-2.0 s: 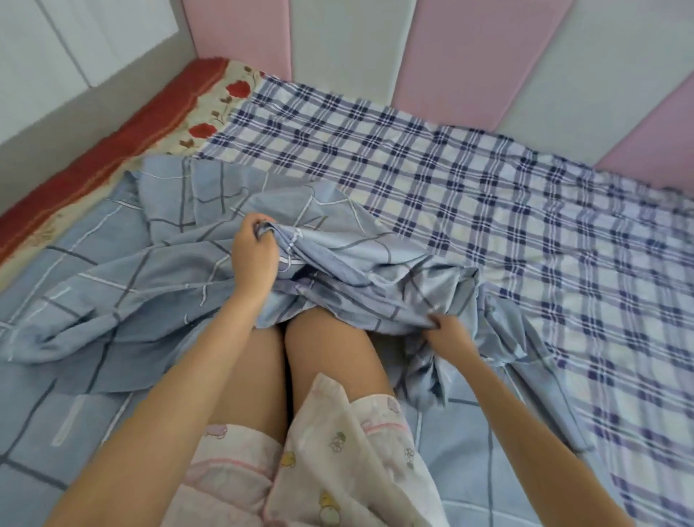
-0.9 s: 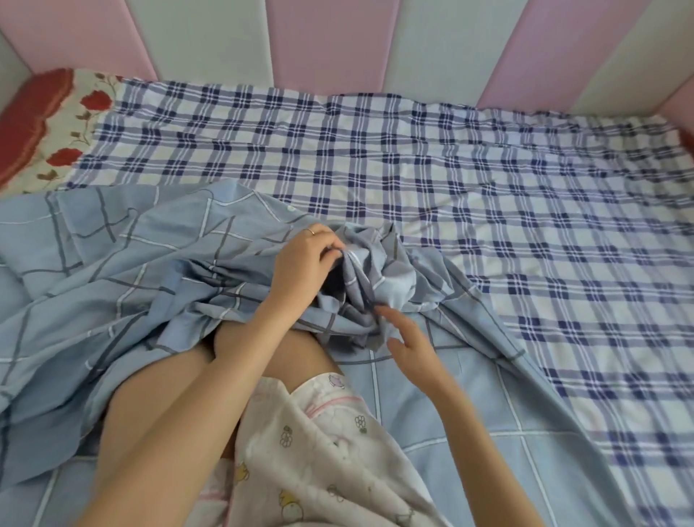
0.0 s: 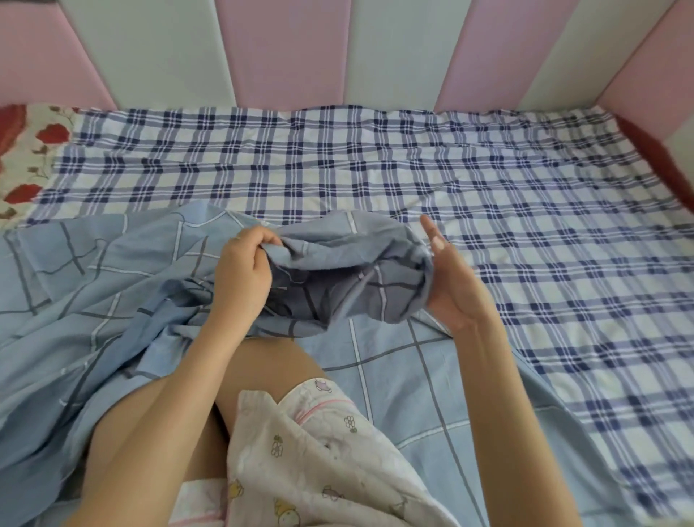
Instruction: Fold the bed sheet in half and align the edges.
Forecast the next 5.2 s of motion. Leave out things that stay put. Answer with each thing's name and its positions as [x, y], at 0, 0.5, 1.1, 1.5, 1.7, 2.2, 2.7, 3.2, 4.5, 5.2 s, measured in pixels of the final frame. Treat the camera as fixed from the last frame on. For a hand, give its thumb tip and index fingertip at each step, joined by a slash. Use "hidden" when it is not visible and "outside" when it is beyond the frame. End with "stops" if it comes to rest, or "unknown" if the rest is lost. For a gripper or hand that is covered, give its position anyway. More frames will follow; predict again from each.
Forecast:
blue-grey grid-pattern bed sheet: [287, 288] [297, 298] [330, 288] [346, 294] [332, 299] [277, 304] [269, 306] [256, 303] [273, 302] [149, 319]
left hand: [254, 248]/[278, 246] [245, 257]/[267, 252] [320, 328]/[325, 325] [320, 347]/[329, 327] [291, 308]/[309, 289] [239, 281]/[250, 277] [228, 296]/[236, 291] [218, 303]/[224, 292] [264, 278]/[241, 289] [237, 327]/[234, 327]
right hand: [414, 241]/[406, 218] [457, 252]/[441, 229] [494, 254]/[473, 248] [508, 252]/[493, 242] [494, 276]/[483, 266] [441, 269]/[454, 271] [429, 245]/[419, 242] [432, 257]/[420, 255] [378, 248]/[369, 255] [305, 276]/[289, 273]

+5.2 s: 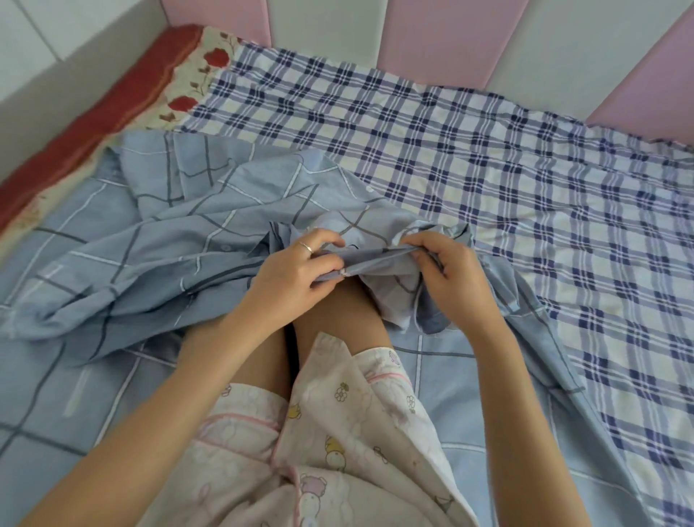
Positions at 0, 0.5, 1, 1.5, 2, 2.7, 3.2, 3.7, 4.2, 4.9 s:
blue-grey grid-pattern bed sheet: [271, 239] [291, 247] [283, 251] [261, 282] [266, 299] [244, 291] [221, 303] [218, 285] [220, 257] [265, 181]
left hand: [338, 274]/[333, 273] [291, 262]/[278, 263] [285, 290]/[288, 294] [303, 326]/[305, 310] [244, 300]/[269, 280] [211, 270]/[224, 257] [166, 348]/[174, 341] [248, 323]/[258, 300] [137, 205]/[167, 210] [71, 1]/[57, 3]
right hand: [417, 248]/[401, 240] [414, 231]/[417, 243] [448, 252]/[448, 233] [326, 325]/[335, 318] [330, 318]/[328, 313] [346, 300]/[341, 298] [365, 281]/[357, 278] [342, 275]/[383, 293] [344, 245]/[363, 244] [432, 69]/outside

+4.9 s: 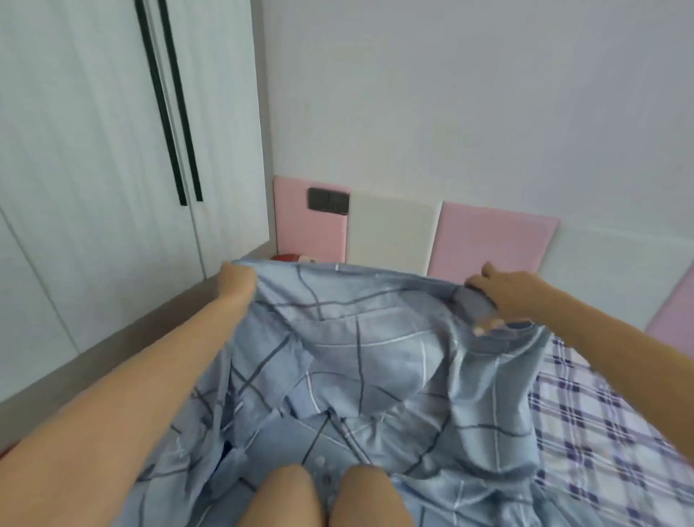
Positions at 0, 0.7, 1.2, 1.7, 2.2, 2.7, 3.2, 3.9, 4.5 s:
blue-grey grid-pattern bed sheet: [336, 397] [361, 420] [363, 436] [345, 437] [337, 451] [363, 372] [372, 334] [381, 348] [359, 343]
left hand: [246, 279]/[236, 277] [302, 323]/[304, 327] [315, 330]/[328, 343] [317, 470]/[303, 447] [301, 455]/[297, 447] [314, 282]/[315, 273] [336, 278]/[340, 267] [360, 287]/[347, 274] [336, 351]/[335, 338]
right hand: [470, 326]/[473, 278] [521, 326]/[510, 323] [491, 346]/[485, 361] [422, 433]/[445, 447] outside [455, 301]/[463, 299] [449, 290]/[459, 278] [410, 308]/[431, 309] [374, 315]/[382, 305]

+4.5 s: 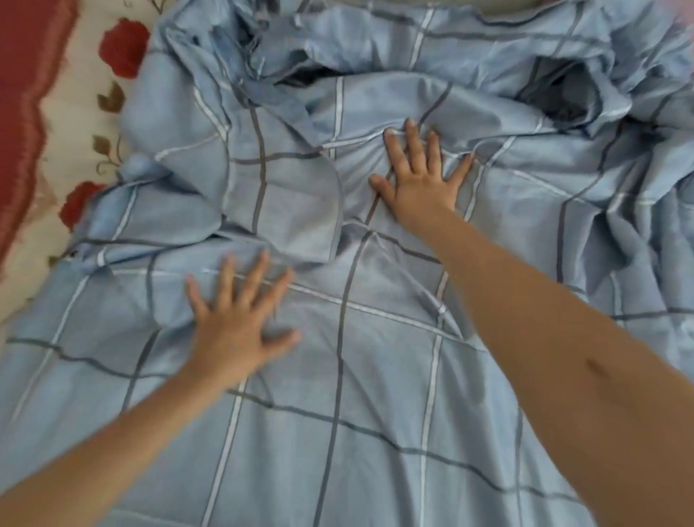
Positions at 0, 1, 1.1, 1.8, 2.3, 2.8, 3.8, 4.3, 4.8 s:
blue-grey grid-pattern bed sheet: [347, 277] [213, 393] [201, 394] [207, 412] [198, 401] [198, 392] [123, 330] [152, 331] [146, 334]
left hand: [297, 324]/[286, 268] [46, 346]/[15, 337] [44, 379]/[42, 354] [70, 403]/[66, 380] [74, 399]/[68, 385] [69, 401]/[59, 388] outside outside outside
right hand: [374, 172]/[391, 128] [192, 311]/[186, 251] [183, 312]/[178, 250] [110, 211]/[66, 203] [93, 230]/[73, 248] [60, 148]/[61, 156] outside [48, 110]/[60, 119] [59, 93]/[54, 104]

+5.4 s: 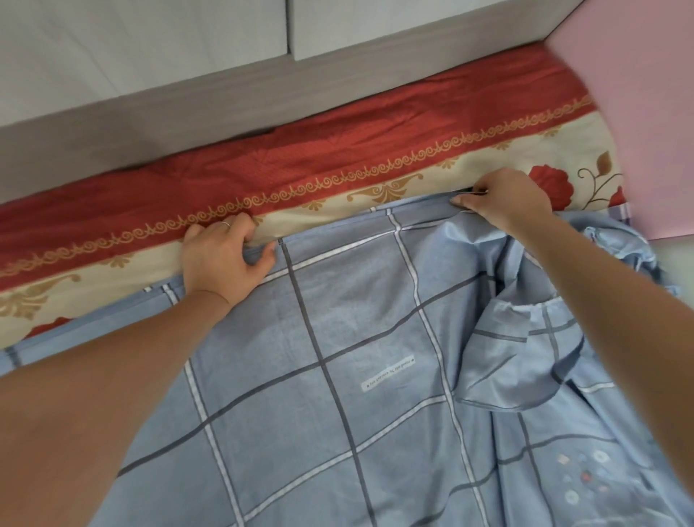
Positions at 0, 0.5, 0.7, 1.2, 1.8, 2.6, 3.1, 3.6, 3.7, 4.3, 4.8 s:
blue-grey grid-pattern bed sheet: [374, 364] [368, 361] [367, 361] [373, 368] [389, 394] [352, 475] outside outside outside outside outside
left hand: [268, 239]/[245, 244] [267, 239]/[244, 244] [265, 241]/[243, 245] [267, 240]/[245, 243] [264, 241]/[242, 243] [295, 470]/[290, 417] outside outside outside outside unknown
right hand: [455, 194]/[487, 212] [461, 164]/[478, 185] [453, 174]/[468, 194] [470, 170]/[479, 140] [290, 373]/[302, 323] [408, 444]/[439, 420] outside outside outside outside outside

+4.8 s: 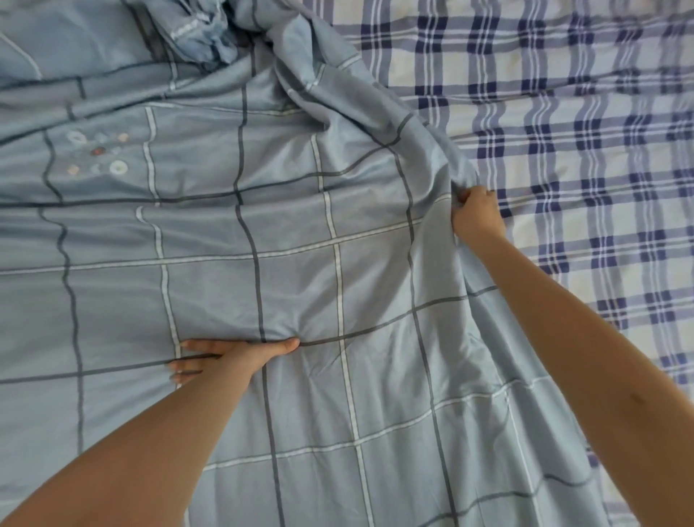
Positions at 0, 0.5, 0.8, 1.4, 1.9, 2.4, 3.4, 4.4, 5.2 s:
blue-grey grid-pattern bed sheet: [276, 277] [296, 294] [310, 282] [398, 337] [398, 337] [398, 337] [308, 251] [318, 228] [318, 228]
right hand: [459, 198]/[470, 195] [518, 187]/[514, 187] [532, 186]/[530, 187] [398, 333]/[401, 295] [440, 395]/[459, 353] [535, 372]/[560, 344] [427, 136]/[438, 132] [429, 249]/[411, 213] [525, 268]/[553, 246]

